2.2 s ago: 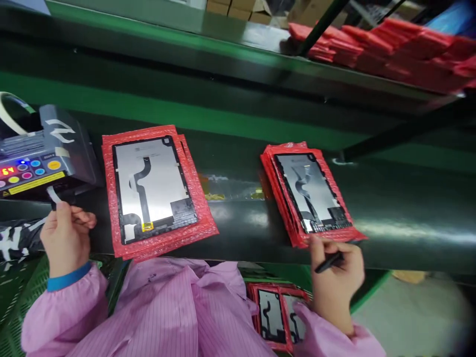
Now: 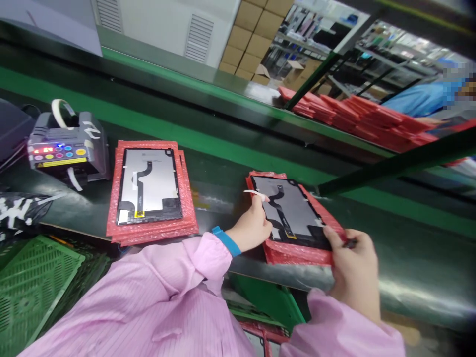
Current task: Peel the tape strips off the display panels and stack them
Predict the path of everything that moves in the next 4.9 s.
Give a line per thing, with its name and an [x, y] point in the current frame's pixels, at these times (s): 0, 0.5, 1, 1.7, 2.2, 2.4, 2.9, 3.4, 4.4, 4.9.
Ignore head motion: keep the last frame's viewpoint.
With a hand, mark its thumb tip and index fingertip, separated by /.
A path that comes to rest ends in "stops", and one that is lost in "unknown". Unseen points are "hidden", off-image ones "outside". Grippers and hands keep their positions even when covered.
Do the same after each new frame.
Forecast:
black tweezers: [350, 244] [217, 199] [243, 212] [232, 223] [234, 221] [237, 220] [197, 233] [177, 226] [176, 223] [183, 208]
display panel on red bubble wrap: [292, 211] [175, 165] [150, 186] stops
white tape strip: [254, 193] [74, 178] [68, 195] [222, 241] [228, 239] [227, 239] [65, 280] [87, 237] [103, 242] [154, 260]
small yellow tape piece: hidden hidden hidden hidden hidden hidden [166, 221] [143, 219] stops
left hand: [265, 225]/[271, 204] [126, 192]/[112, 186] [107, 208]/[97, 195] [213, 249]/[223, 235] [222, 251]/[223, 241] [221, 252]/[224, 241] [129, 261]/[143, 245] [128, 229]/[126, 216] [133, 228]/[142, 223] [154, 263]/[156, 259]
right hand: [321, 223]/[343, 238] [206, 189]/[216, 195] [243, 201]/[232, 203] [218, 214]/[223, 218] [220, 215]/[223, 219] [225, 213]/[228, 220] [183, 228]/[189, 231] [160, 224]/[165, 229] [159, 222]/[163, 226] [166, 235]/[174, 230]

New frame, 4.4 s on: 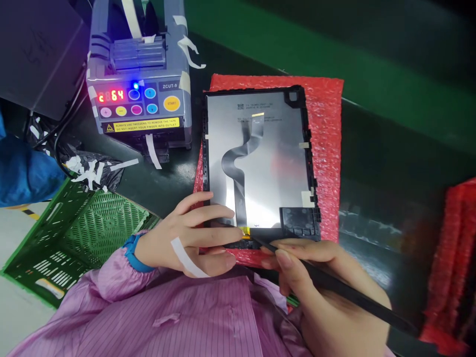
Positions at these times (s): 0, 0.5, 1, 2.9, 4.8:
black tweezers: [327, 281] [411, 298] hidden [338, 156] hidden
stack of display panels in red bubble wrap: [264, 177] [264, 177] [264, 177] [256, 182] [398, 71]
display panel on red bubble wrap: [260, 167] [260, 167] [260, 167] [254, 167] [428, 30]
white tape strip: [187, 260] [283, 341] hidden [231, 161] hidden
small yellow tape piece: [245, 233] [242, 234] [242, 234] [238, 217] [386, 68]
left hand: [229, 249]/[239, 240] [272, 333]/[273, 322] [234, 269]/[257, 253] [229, 183]/[210, 139] outside
right hand: [275, 251]/[280, 259] [343, 344]/[357, 329] unknown

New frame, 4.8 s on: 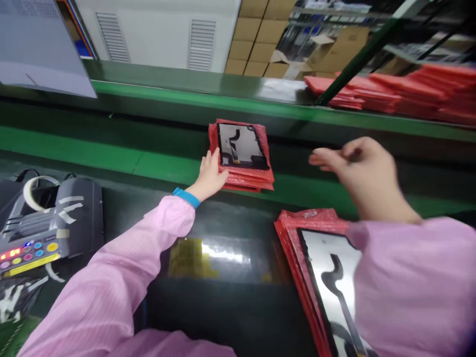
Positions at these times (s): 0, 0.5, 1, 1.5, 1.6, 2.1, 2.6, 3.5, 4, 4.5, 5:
black tweezers: hidden outside outside outside outside [257, 273] [290, 308] [284, 305] [248, 327] [192, 320] [187, 322]
stack of display panels in red bubble wrap: [242, 162] [204, 141] stops
display panel on red bubble wrap: [242, 146] [205, 127] stops
display panel on red bubble wrap: [338, 288] [338, 288] [364, 298] [313, 303] [260, 273] [157, 248] [173, 248] stops
small yellow tape piece: [237, 162] [197, 139] [197, 139] [197, 139] [197, 139] [197, 139] [197, 139] [197, 139] [197, 139] hidden hidden
small yellow tape piece: hidden hidden hidden hidden hidden hidden hidden [246, 272] [216, 295] [162, 296] [161, 295]
left hand: [228, 171]/[225, 148] [303, 338]/[328, 342] [319, 325]/[314, 335] [274, 294]/[253, 283] [227, 297]/[210, 276] [131, 278]/[122, 272] [148, 282]/[137, 267] [214, 287]/[228, 274] [183, 275]/[197, 266] [151, 313]/[159, 295] [151, 312]/[158, 300]

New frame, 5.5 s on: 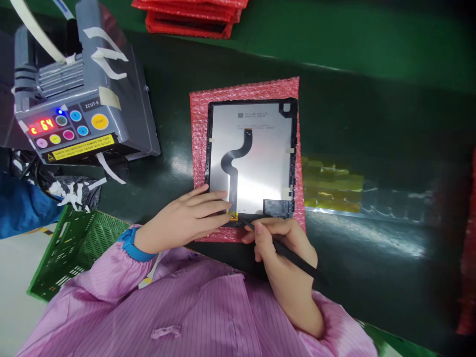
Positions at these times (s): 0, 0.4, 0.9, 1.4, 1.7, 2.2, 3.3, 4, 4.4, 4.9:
black tweezers: [283, 250] [306, 251] [305, 253] [290, 219] [282, 164] [257, 152] [301, 190] [243, 145] [247, 143] [240, 153]
white tape strip: [109, 170] [109, 170] [104, 172] [233, 224] [235, 175] [220, 168] hidden hidden hidden [219, 162]
left hand: [218, 226]/[228, 220] [216, 228]/[238, 215] [111, 172]/[122, 190] [224, 243]/[236, 244] [220, 229]/[237, 226] [221, 197]/[226, 182] [213, 197]/[217, 189] [234, 184]/[232, 161] [233, 183]/[233, 162] [229, 181]/[230, 167]
right hand: [256, 225]/[263, 239] [289, 226]/[290, 240] [287, 229]/[288, 240] [240, 231]/[275, 225] [231, 179]/[275, 174] [218, 163]/[253, 158] [270, 179]/[295, 185] [235, 155]/[233, 163] [225, 150]/[242, 152] [234, 154]/[233, 168]

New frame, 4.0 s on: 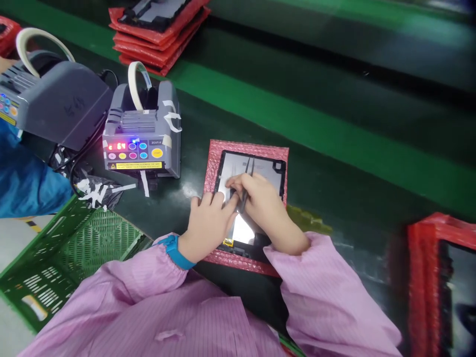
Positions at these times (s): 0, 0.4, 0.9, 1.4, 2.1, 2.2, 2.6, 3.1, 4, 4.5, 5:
black tweezers: [247, 184] [250, 184] [244, 190] [260, 210] [227, 250] [229, 246] [257, 261] [288, 278] [285, 265] [280, 204] [252, 188]
white tape strip: hidden hidden [227, 193] [234, 204] [190, 249] [152, 228] [68, 182] hidden hidden hidden hidden
white tape strip: [144, 183] [144, 183] [144, 183] [144, 183] [144, 183] [144, 183] [144, 183] [144, 183] [236, 257] [247, 206] [228, 197]
left hand: [234, 213]/[236, 195] [233, 212]/[236, 195] [231, 210]/[232, 199] [231, 212]/[231, 206] [180, 243]/[180, 245] [140, 222]/[142, 226] [60, 181]/[71, 190] [76, 175]/[61, 174] [225, 275]/[228, 275] [210, 234]/[220, 238] [209, 215]/[226, 211]
right hand: [239, 190]/[237, 197] [232, 185]/[245, 190] [238, 190]/[235, 200] [244, 208]/[251, 216] [207, 245]/[225, 253] [207, 248]/[226, 254] unknown

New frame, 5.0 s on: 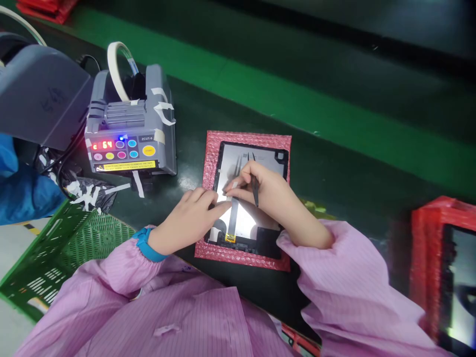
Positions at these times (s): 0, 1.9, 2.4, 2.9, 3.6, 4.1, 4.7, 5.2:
black tweezers: [254, 181] outside outside [326, 223] [350, 225] [392, 259] [384, 250] [393, 258]
display panel on red bubble wrap: [461, 288] outside [432, 298] [264, 197] [242, 195] [242, 195] [246, 193] [247, 194]
white tape strip: [138, 183] [138, 183] [138, 183] [138, 183] [138, 183] [129, 182] [194, 204] [189, 205]
left hand: [209, 211]/[226, 206] [423, 317]/[404, 304] [406, 317]/[395, 270] [201, 189]/[197, 197] [164, 203]/[163, 197] [137, 200]/[134, 207] [219, 244]/[214, 213] [210, 238]/[216, 217]
right hand: [224, 191]/[249, 185] outside outside [296, 207]/[317, 213] [321, 206]/[321, 212] [369, 239]/[365, 240] [358, 226]/[353, 236] [366, 234]/[368, 244]

